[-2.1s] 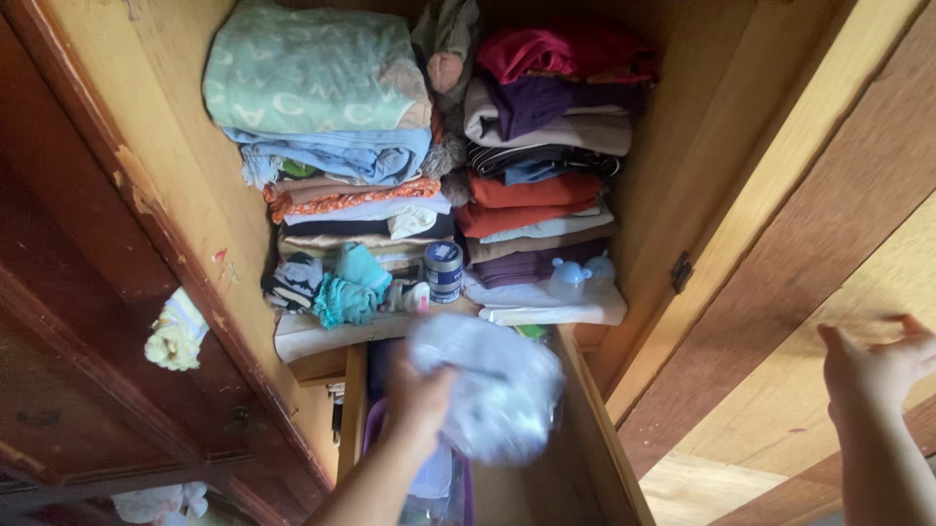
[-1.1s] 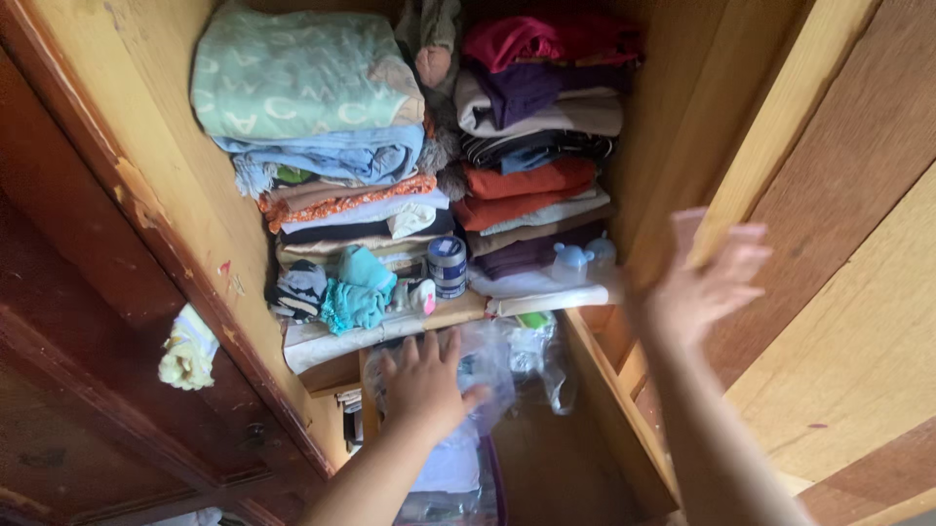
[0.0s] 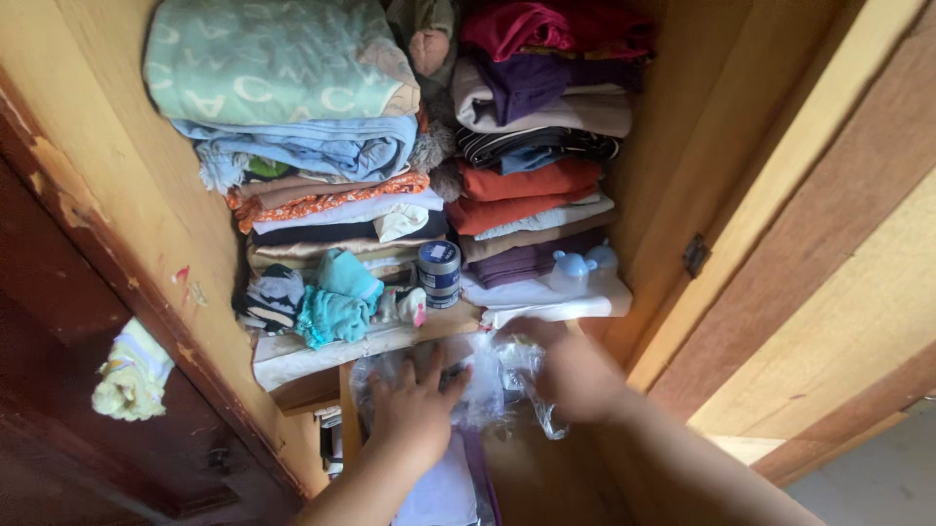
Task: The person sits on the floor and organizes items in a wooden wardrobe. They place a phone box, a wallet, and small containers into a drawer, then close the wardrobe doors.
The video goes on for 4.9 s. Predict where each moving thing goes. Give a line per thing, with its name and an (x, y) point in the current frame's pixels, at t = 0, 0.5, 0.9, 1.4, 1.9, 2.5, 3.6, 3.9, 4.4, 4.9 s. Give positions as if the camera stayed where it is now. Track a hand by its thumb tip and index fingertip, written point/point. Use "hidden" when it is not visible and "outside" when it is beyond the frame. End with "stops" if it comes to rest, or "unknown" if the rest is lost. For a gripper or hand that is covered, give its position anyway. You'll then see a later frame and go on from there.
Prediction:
clear plastic bag of bluish items: (436, 377) (438, 382) (439, 371) (446, 376) (451, 385) (422, 372) (419, 359) stops
clear plastic bag with green label: (524, 373) (524, 373) (524, 373) (516, 348) (502, 372) (506, 360) (513, 347) (502, 337) (494, 360) (511, 344)
purple plastic tray with papers: (446, 485) (446, 485) (428, 481) (428, 504) (428, 504) (429, 489) (418, 479) (406, 451) stops
left hand: (438, 412)/(466, 368) (446, 427)/(439, 366) (444, 394)/(447, 345) (468, 411)/(446, 348) (446, 408)/(465, 375) (410, 455)/(417, 410) (382, 382)/(386, 373) (441, 470)/(427, 358) outside/(454, 381) outside/(499, 459)
right hand: (533, 382)/(513, 342) (468, 392)/(450, 351) (469, 484)/(478, 439) (495, 410)/(498, 368) (518, 385)/(505, 344) (520, 401)/(508, 326) (458, 449)/(456, 433) (489, 381)/(479, 357) (512, 362)/(459, 337) (523, 379)/(500, 331)

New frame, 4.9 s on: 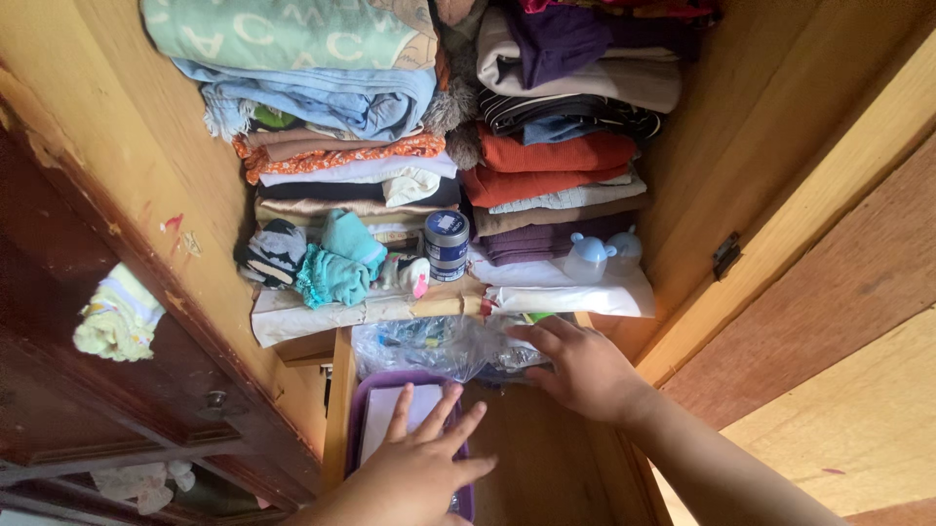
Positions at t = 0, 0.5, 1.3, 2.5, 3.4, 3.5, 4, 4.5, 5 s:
striped wooden wardrobe door: (841, 358) (841, 358) outside outside stops
left hand: (475, 525)/(498, 458) outside/(508, 453) outside/(607, 472) outside unknown
right hand: (531, 380)/(512, 329) (546, 376)/(534, 335) (808, 460)/outside unknown

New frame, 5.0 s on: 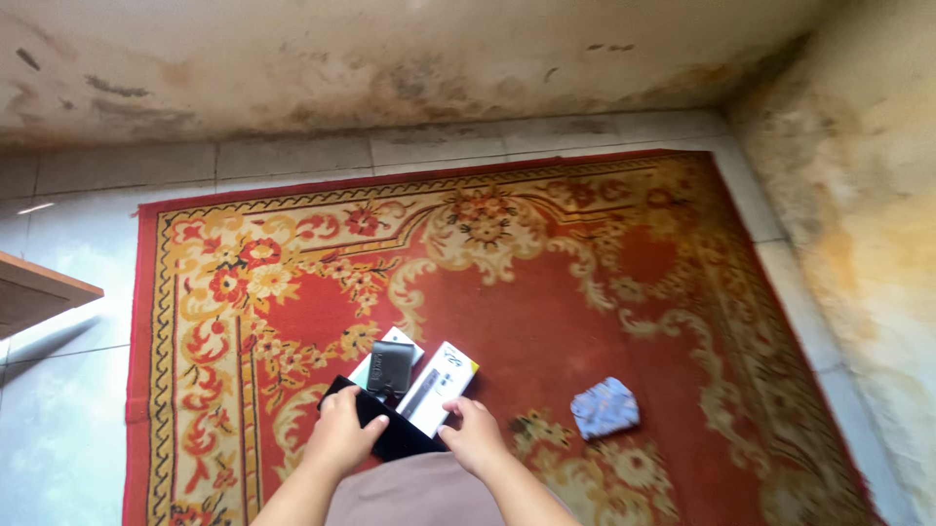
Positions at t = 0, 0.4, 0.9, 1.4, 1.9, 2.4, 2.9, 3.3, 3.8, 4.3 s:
white Vivo Y29 phone box: (439, 389) (440, 370) (446, 360) (463, 349) (457, 333) (444, 323) (450, 322) (450, 317) (436, 326) (434, 317)
black leather wallet: (389, 368) (389, 368) (389, 368) (389, 368) (401, 358) (417, 331) (424, 330) (424, 329) (410, 347) hidden
white iPhone box: (379, 362) (379, 362) (379, 362) (379, 362) (379, 362) (379, 362) (379, 362) (379, 362) (368, 338) (359, 318)
long flat black case: (386, 428) (386, 428) (386, 428) (386, 428) (386, 428) (386, 428) (320, 364) (346, 313) (380, 330) hidden
left hand: (384, 419)/(352, 386) (405, 374)/(396, 362) (426, 378)/(411, 367) (431, 361)/(428, 349) (390, 360)/(375, 347) (408, 332)/(416, 335) (362, 369)/(355, 362) (339, 307)/(329, 307) (379, 355)/(350, 318) (397, 321)/(392, 300)
right hand: (443, 432)/(449, 409) (442, 380)/(469, 365) (439, 382)/(442, 384) (464, 355)/(465, 355) (459, 342)/(460, 340) (455, 327)/(442, 324) (460, 324)/(451, 323) (460, 321)/(451, 322) (443, 327)/(431, 329) (441, 317)/(428, 319)

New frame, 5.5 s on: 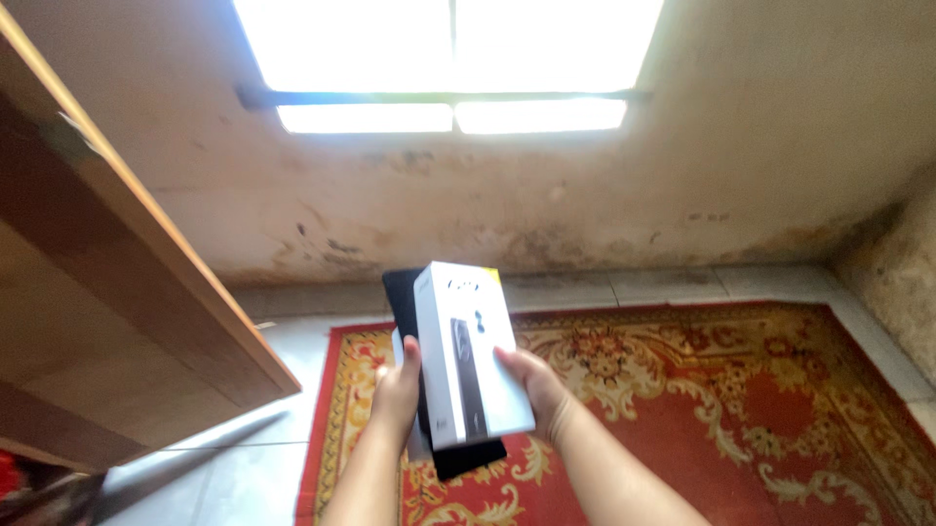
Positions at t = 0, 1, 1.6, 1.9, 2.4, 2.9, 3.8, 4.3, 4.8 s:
white Vivo Y29 phone box: (474, 355) outside outside outside outside (539, 291) outside (711, 442) (739, 385)
long flat black case: (417, 365) outside outside outside outside (465, 224) outside (789, 341) (774, 307)
blue patterned cloth diaper: (724, 500) (724, 500) (724, 500) (724, 500) (724, 500) (724, 500) (724, 500) (724, 500) (704, 524)
left hand: (407, 343)/(426, 363) outside outside outside outside (426, 253)/(450, 287) (755, 462)/(781, 485) (693, 404)/(707, 419) (722, 369)/(733, 377)
right hand: (497, 347)/(474, 354) outside outside outside outside (591, 314)/(539, 300) outside (931, 487)/(891, 473) (719, 522)/outside

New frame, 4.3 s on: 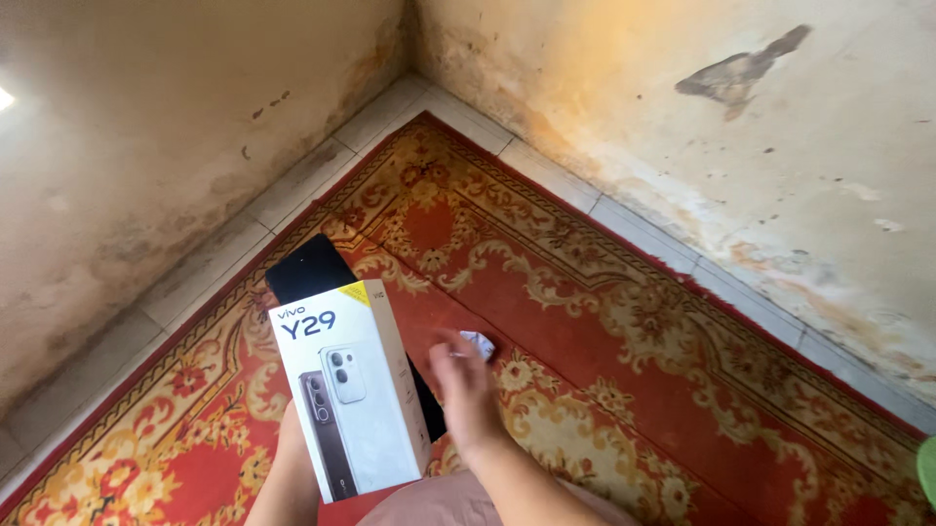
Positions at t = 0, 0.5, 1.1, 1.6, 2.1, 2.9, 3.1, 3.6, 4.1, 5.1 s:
white Vivo Y29 phone box: (354, 389) (372, 291) (369, 290) (380, 289) (640, 316) outside outside outside outside outside
long flat black case: (319, 278) (325, 225) (314, 228) (300, 201) (605, 160) outside outside outside outside hidden
blue patterned cloth diaper: (477, 345) (455, 371) (477, 357) (561, 294) outside hidden hidden hidden hidden hidden
left hand: (315, 376)/(343, 368) (350, 290)/(366, 287) (348, 286)/(364, 283) (339, 266)/(383, 266) (588, 279)/(629, 296) outside outside outside outside outside
right hand: (444, 347)/(435, 339) (458, 368)/(464, 366) (473, 344)/(475, 347) (585, 296)/(565, 279) outside unknown

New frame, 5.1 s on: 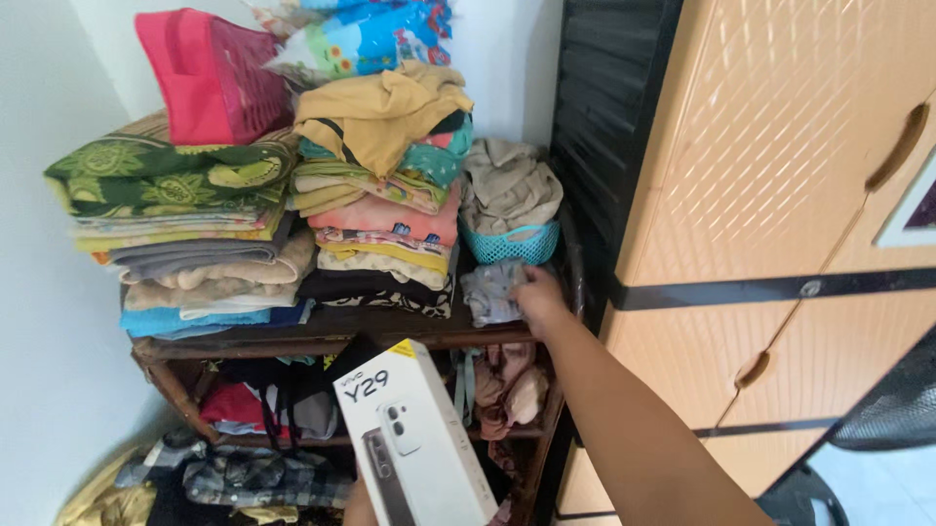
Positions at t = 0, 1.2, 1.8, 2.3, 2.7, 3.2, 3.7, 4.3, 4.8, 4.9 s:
white Vivo Y29 phone box: (417, 446) outside hidden hidden hidden hidden hidden hidden hidden hidden
long flat black case: (355, 358) outside hidden hidden hidden hidden hidden hidden hidden hidden
left hand: (328, 419)/(372, 397) outside unknown
right hand: (514, 290)/(517, 269) outside unknown

